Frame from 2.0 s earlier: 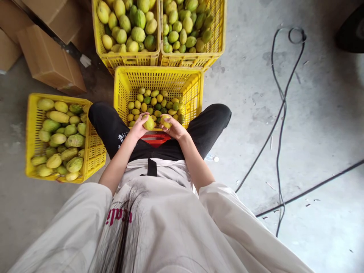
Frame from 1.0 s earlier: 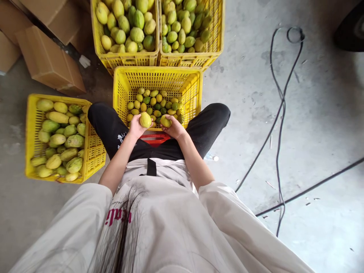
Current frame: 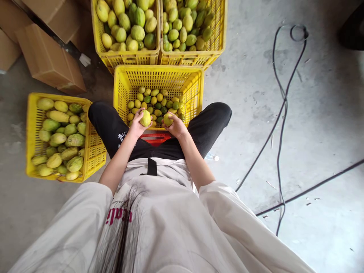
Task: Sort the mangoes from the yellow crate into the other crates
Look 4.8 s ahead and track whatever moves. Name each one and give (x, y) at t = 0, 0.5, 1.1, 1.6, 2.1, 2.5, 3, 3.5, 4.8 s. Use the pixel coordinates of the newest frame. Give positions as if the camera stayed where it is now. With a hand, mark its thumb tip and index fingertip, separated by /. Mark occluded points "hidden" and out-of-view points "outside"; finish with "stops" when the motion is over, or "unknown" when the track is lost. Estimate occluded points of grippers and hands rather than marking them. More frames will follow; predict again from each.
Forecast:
right hand: (166, 115)/(169, 112) (170, 111)/(170, 112) (168, 111)/(170, 115) (171, 107)/(170, 113) (168, 113)/(169, 115) (172, 110)/(171, 112) (167, 113)/(171, 115) (169, 114)/(170, 114) (165, 115)/(169, 115)

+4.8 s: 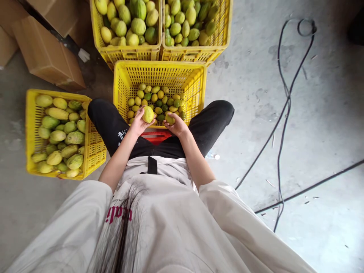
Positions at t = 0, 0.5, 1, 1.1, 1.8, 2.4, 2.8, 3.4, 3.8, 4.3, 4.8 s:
right hand: (166, 113)/(170, 113) (174, 108)/(173, 110) (164, 116)/(166, 114) (163, 116)/(166, 115) (167, 111)/(167, 110) (165, 111)/(170, 113) (173, 107)/(173, 108) (170, 115)/(171, 114) (170, 109)/(172, 111) (170, 112)/(170, 111) (168, 109)/(171, 112)

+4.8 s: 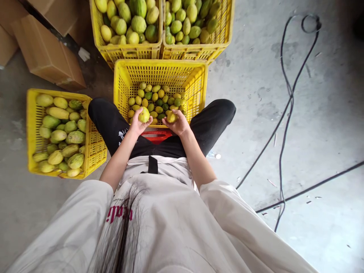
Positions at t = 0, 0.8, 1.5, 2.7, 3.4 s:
large yellow-green mango: (144, 115) (148, 113) (151, 116) (151, 118) (150, 115)
left hand: (143, 106)/(145, 108) (144, 107)/(148, 106) (146, 113)/(154, 107) (150, 109)/(154, 111) (144, 107)/(150, 107)
right hand: (169, 109)/(172, 111) (174, 108)/(169, 104) (173, 106)/(170, 106) (171, 108)/(171, 104) (174, 106)/(173, 105)

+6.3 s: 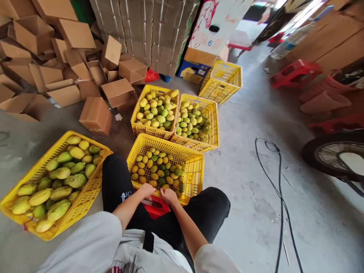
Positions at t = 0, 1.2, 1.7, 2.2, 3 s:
left hand: (157, 204)/(153, 195) (156, 207)/(155, 194) (162, 215)/(159, 205) (159, 211)/(158, 204) (158, 209)/(158, 203)

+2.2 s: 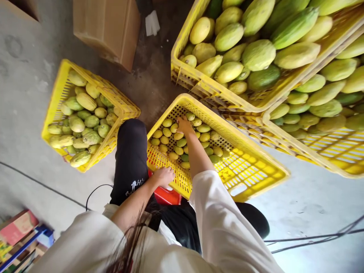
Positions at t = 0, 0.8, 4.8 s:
right hand: (180, 130)/(177, 122) (170, 132)/(172, 129) (183, 157)/(190, 151)

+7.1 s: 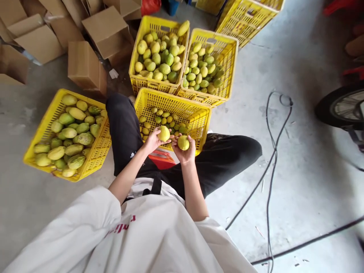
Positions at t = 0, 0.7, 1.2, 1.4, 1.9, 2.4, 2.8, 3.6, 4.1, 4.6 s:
bright yellow mango: (164, 134) (160, 133) (161, 135) (163, 137) (156, 133) (160, 136) (156, 136) (157, 136) (161, 135) (159, 138)
greenish-yellow mango: (183, 143) (173, 137) (175, 137) (175, 137) (178, 134) (169, 139) (173, 140) stops
left hand: (162, 131)/(162, 129) (157, 126)/(161, 125) (167, 131)/(162, 129) (170, 134)/(164, 131) (157, 125)/(155, 125) (166, 131)/(162, 130) (159, 127)/(157, 128) (164, 131)/(157, 130) (161, 130)/(159, 129) (162, 131)/(160, 132)
right hand: (185, 136)/(181, 136) (178, 131)/(174, 130) (171, 135)/(175, 131) (170, 133)/(174, 131) (183, 129)/(180, 133) (165, 136)/(170, 135) (172, 132)/(176, 136) (168, 135)/(171, 134) (171, 133)/(173, 135) (174, 132)/(173, 136)

